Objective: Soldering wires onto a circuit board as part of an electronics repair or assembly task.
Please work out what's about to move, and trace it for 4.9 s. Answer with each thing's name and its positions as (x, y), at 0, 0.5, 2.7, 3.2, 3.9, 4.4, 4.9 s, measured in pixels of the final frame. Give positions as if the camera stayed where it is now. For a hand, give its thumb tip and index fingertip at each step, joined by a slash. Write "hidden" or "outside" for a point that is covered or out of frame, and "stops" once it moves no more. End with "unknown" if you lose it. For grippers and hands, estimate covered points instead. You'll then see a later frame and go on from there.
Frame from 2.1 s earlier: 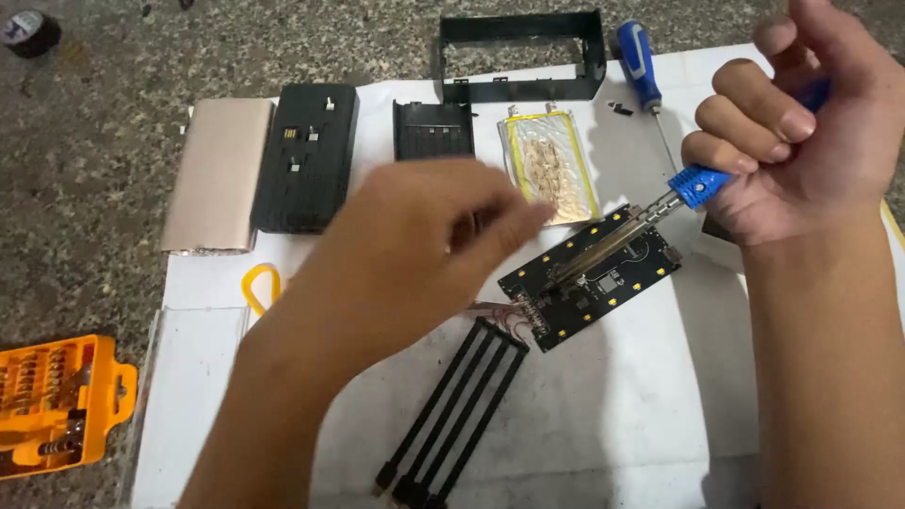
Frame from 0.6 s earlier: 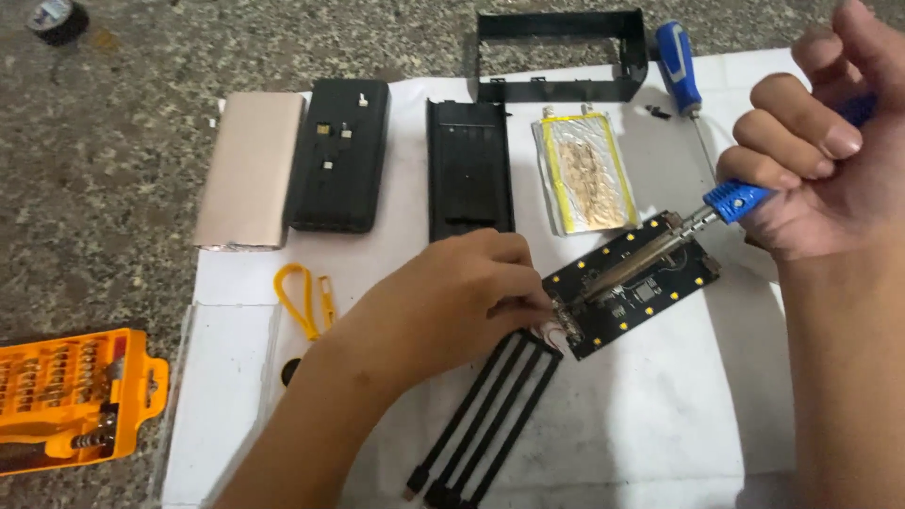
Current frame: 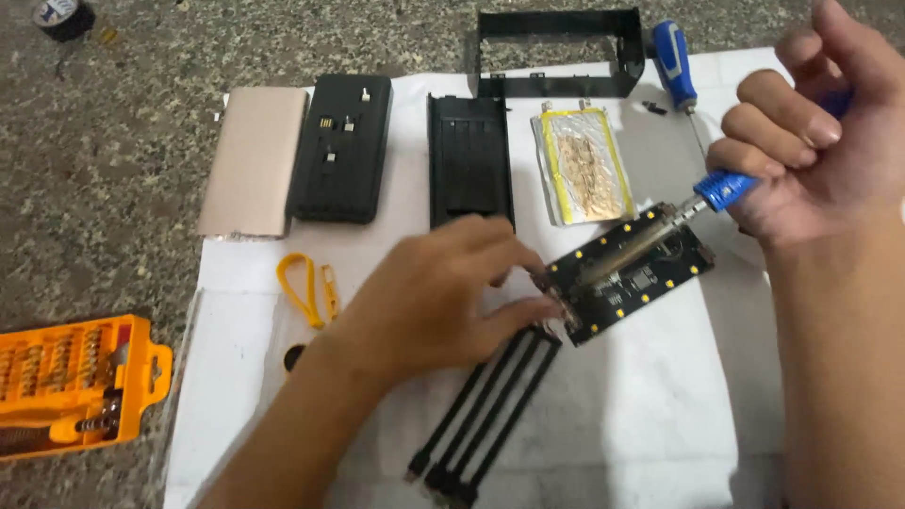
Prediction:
blue-handled soldering iron: (710, 197) (764, 156) hidden hidden (807, 196) (699, 204) (703, 205)
left hand: (554, 314)/(537, 280) (642, 373)/(620, 346) outside outside (539, 281)/(543, 281) (535, 297)/(538, 297) (537, 296)/(541, 299)
right hand: (819, 6)/(800, 53) outside/(880, 30) unknown

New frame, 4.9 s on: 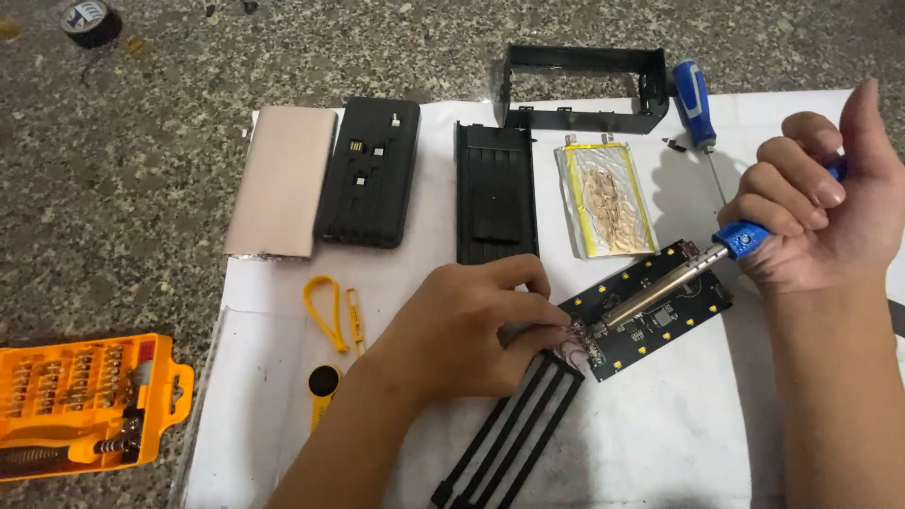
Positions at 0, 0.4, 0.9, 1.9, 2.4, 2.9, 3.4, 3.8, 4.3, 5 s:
right hand: (866, 82)/(831, 150) (877, 87)/(840, 151) (878, 89)/(843, 152) (861, 96)/(836, 150) (858, 96)/(838, 151) (861, 95)/(836, 148) (857, 98)/(838, 151) (849, 96)/(855, 184) (897, 93)/(854, 193) (867, 95)/(853, 194)

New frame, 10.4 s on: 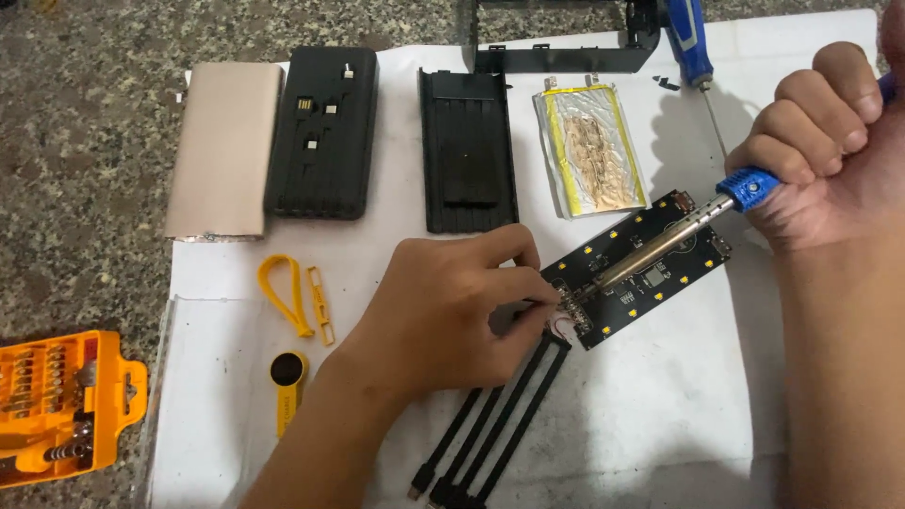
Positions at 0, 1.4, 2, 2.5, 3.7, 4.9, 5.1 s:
right hand: (888, 17)/(865, 122) (884, 21)/(867, 120) (879, 26)/(867, 121) (864, 47)/(865, 118) (857, 58)/(869, 118) (874, 29)/(868, 120) (869, 37)/(868, 119)

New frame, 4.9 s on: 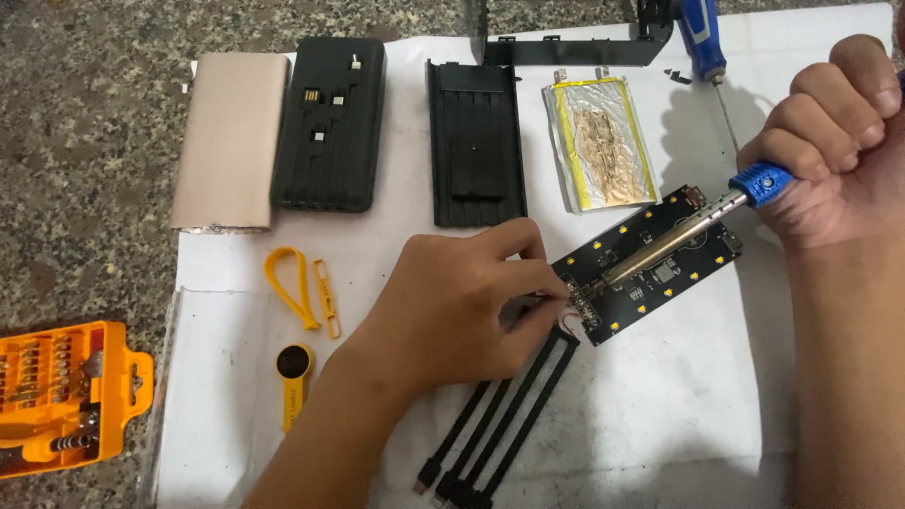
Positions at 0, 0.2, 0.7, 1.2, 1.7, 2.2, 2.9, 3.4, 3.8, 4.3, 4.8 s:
right hand: (894, 21)/(886, 114) (890, 30)/(887, 114) (866, 69)/(882, 112) (868, 67)/(885, 112) (870, 71)/(886, 112) (871, 68)/(887, 110) (898, 26)/(886, 115) (870, 75)/(884, 114) stops

